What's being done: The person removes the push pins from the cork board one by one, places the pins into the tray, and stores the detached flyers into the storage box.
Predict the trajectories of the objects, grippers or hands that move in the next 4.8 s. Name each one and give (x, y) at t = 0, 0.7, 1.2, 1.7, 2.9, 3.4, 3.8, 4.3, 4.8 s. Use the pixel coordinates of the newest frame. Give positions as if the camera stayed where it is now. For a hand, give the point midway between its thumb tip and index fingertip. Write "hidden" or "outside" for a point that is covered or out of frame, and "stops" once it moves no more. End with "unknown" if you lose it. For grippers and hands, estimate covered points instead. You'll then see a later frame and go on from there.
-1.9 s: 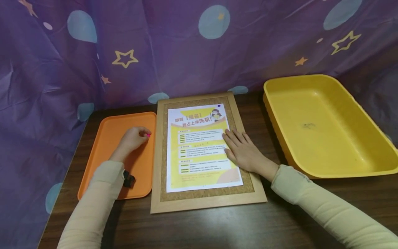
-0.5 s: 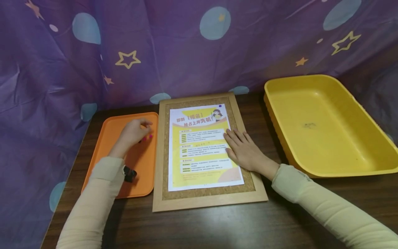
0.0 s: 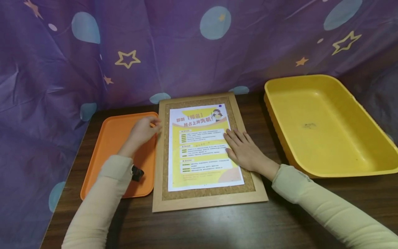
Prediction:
left hand: (168, 124) (181, 121) (181, 123) (183, 124) unknown

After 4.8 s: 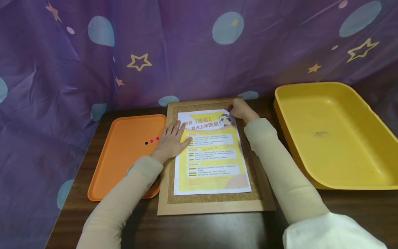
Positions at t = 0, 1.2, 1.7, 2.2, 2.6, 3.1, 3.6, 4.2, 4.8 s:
purple push pin: (229, 109) hidden hidden hidden (232, 109) (228, 109) (221, 111) hidden hidden
right hand: (234, 111) (233, 111) (233, 111) (234, 106) (236, 105) (234, 105) (226, 108) (211, 117) (199, 125)

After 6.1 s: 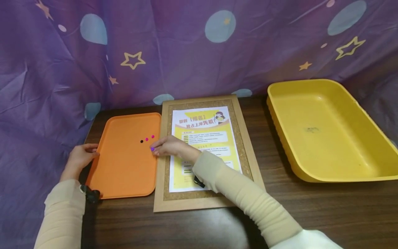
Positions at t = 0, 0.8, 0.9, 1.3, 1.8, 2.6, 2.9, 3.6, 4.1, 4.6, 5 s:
purple push pin: (152, 149) (144, 160) (144, 160) (143, 161) (142, 162) (142, 162) (142, 162) (142, 162) hidden hidden hidden
left hand: (107, 149) (107, 149) (107, 150) (107, 149) (107, 149) (105, 144) (113, 128) (155, 127) (173, 136) (177, 142) (176, 144)
right hand: (161, 150) (151, 161) (151, 162) (152, 161) (149, 157) (184, 143) (206, 134) (234, 130) (239, 136) stops

